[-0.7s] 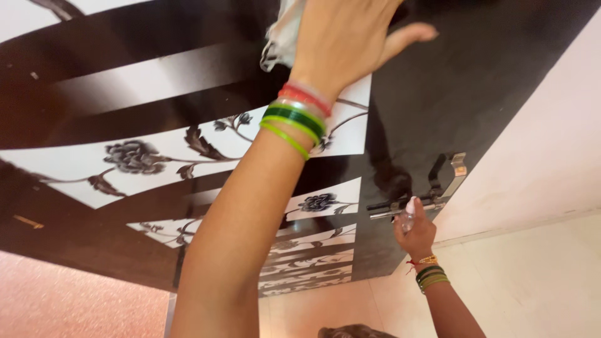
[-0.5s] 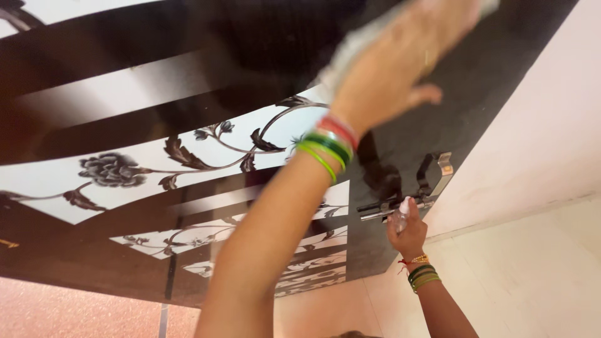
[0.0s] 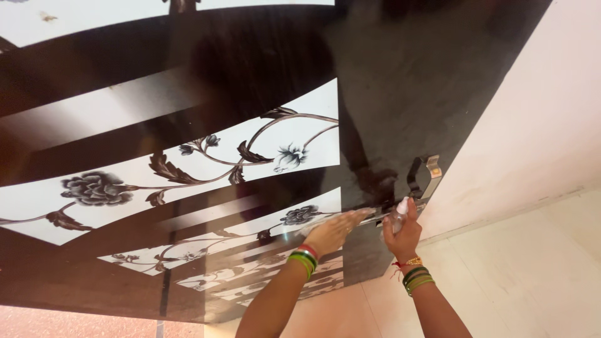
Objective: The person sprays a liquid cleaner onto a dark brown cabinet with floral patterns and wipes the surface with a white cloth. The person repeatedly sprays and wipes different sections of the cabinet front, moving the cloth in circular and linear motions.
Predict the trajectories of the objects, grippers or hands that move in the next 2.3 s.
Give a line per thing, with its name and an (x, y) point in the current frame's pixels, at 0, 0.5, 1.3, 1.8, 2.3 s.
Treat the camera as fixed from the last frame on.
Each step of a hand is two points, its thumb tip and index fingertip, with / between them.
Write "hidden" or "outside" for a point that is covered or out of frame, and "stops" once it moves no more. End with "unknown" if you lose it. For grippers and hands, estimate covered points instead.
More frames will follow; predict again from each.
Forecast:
white cloth: (324, 222) (212, 195) (278, 221) (153, 214) (77, 220)
left hand: (345, 227)/(369, 211) (264, 205)/(248, 171) (305, 227)/(280, 200) (224, 199)/(171, 207) (151, 212)/(91, 207)
right hand: (387, 218)/(410, 198) (385, 215)/(407, 194) (378, 216)/(401, 194) stops

